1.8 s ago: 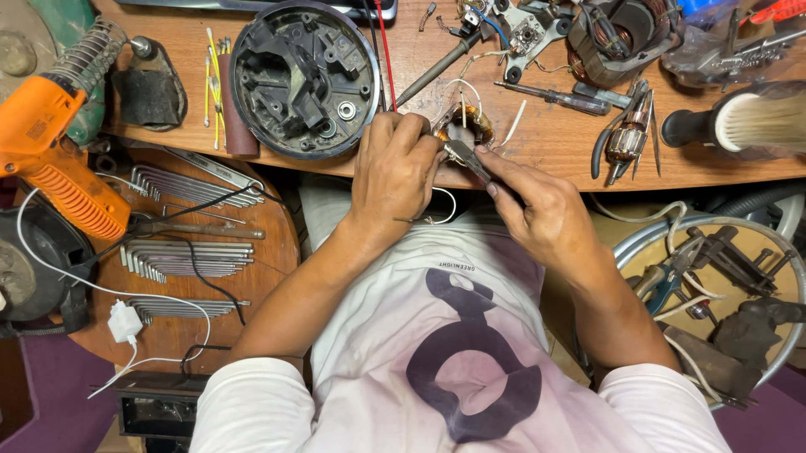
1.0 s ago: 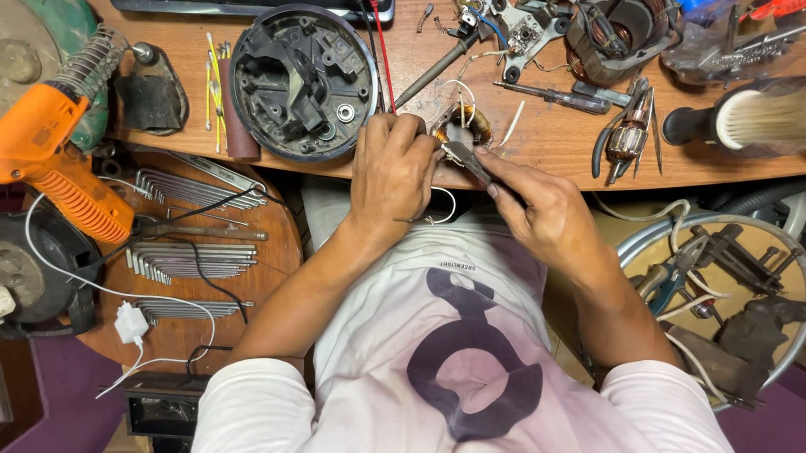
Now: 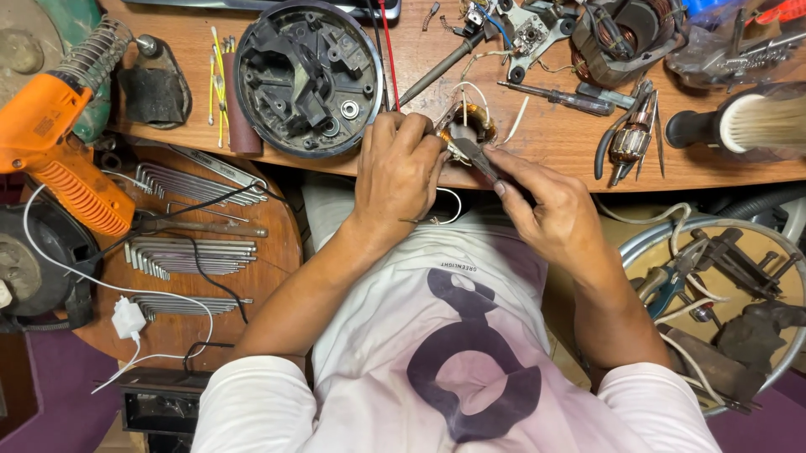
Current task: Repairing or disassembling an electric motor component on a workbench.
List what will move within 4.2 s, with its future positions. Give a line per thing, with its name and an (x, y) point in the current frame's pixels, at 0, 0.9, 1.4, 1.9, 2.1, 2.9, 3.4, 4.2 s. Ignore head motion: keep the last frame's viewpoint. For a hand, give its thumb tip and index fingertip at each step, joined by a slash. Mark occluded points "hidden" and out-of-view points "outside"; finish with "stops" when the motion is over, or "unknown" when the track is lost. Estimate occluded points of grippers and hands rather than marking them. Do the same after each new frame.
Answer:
red utility knife: (494, 175) (506, 181) (521, 177) (520, 174) (535, 150) (567, 133) stops
left hand: (447, 150)/(438, 152) (453, 153)/(447, 149) (459, 165)/(441, 156) (456, 165)/(445, 159) (449, 163)/(444, 155) (459, 156)/(451, 154) stops
right hand: (495, 184)/(482, 155) (507, 193)/(499, 164) (516, 182)/(512, 153) (515, 174)/(509, 143) (531, 161)/(537, 127) (472, 163)/(466, 163) (467, 157)/(473, 148) (475, 160)/(482, 157)

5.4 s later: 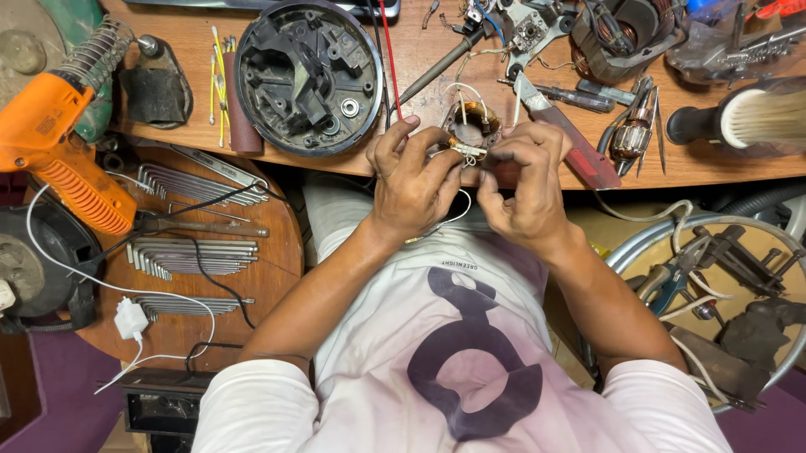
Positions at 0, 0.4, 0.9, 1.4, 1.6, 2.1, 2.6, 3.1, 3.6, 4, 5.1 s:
left hand: (459, 162)/(459, 158) (463, 160)/(460, 155) (460, 166)/(457, 161) (464, 187)/(466, 181) (457, 161)/(467, 148) (468, 159)/(466, 142) (470, 163)/(462, 148) stops
right hand: (486, 169)/(496, 154) (475, 178)/(493, 160) (479, 165)/(491, 145) (469, 168)/(475, 146) (477, 164)/(492, 145) (499, 156)/(520, 137) (492, 158)/(502, 148) (474, 161)/(488, 144) (487, 165)/(507, 148) (484, 166)/(505, 151) (474, 162)/(488, 152)

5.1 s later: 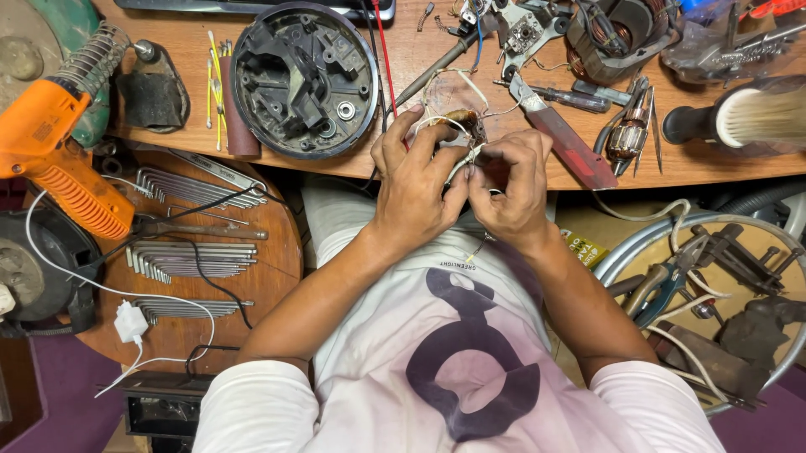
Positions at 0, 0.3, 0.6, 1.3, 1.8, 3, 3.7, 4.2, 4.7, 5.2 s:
small copper-wound motor stator with white leads: (460, 137) (462, 139) (462, 139) (459, 136) (457, 135) (458, 135) (455, 132) (466, 150) (462, 161) (465, 154)
left hand: (467, 169)/(465, 154) (469, 168)/(468, 156) (468, 170)/(466, 157) (459, 167)/(462, 150) (460, 183)/(460, 179) (460, 162)/(461, 152) (456, 167)/(458, 147) (473, 174)/(469, 159) (461, 163)/(461, 148) (460, 141)/(465, 137)
right hand: (473, 164)/(487, 154) (478, 166)/(492, 162) (478, 164)/(494, 156) (477, 168)/(493, 156) (477, 163)/(494, 154) (468, 161)/(478, 154) (462, 158)/(478, 152) (481, 161)/(502, 154) (479, 162)/(494, 134) (476, 154)/(497, 125)

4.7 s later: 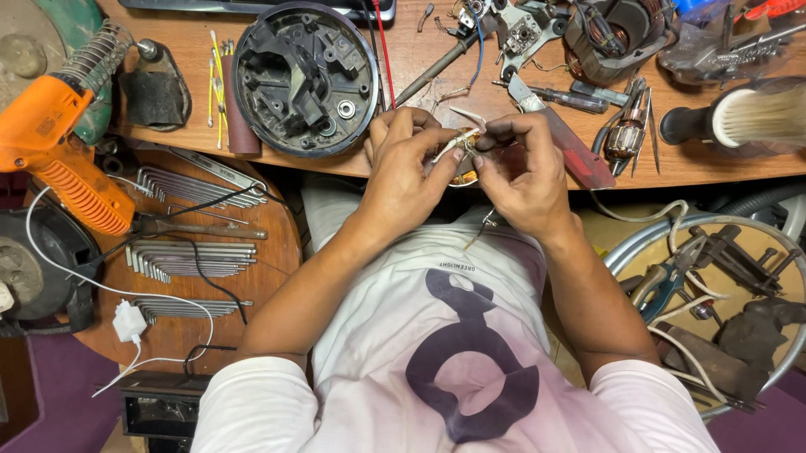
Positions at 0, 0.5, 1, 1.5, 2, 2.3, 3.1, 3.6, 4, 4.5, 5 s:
small copper-wound motor stator with white leads: (461, 156) (463, 149) (465, 151) (462, 148) (460, 152) (464, 152) (462, 151) (459, 131) (460, 126) (454, 125) (449, 127)
red utility knife: (563, 133) (563, 133) (563, 133) (563, 133) (563, 133) (563, 133) (563, 133) (552, 126) (588, 135) (493, 162) (479, 138)
left hand: (460, 158)/(459, 143) (458, 136)/(463, 132) (465, 131)/(457, 129) (456, 142)/(454, 107) (452, 142)/(446, 101) (455, 143)/(455, 116) (465, 150)/(463, 114) (458, 160)/(469, 145) (474, 157)/(469, 152) (448, 164)/(443, 160) (450, 161)/(446, 158)
right hand: (478, 157)/(493, 128) (475, 149)/(495, 119) (479, 134)/(495, 101) (482, 136)/(477, 103) (479, 127)/(477, 109) (483, 123)/(499, 96) (487, 135)/(497, 131) (543, 147)/(560, 116) (588, 153)/(607, 131) (501, 174)/(491, 162) (470, 152)/(481, 129)

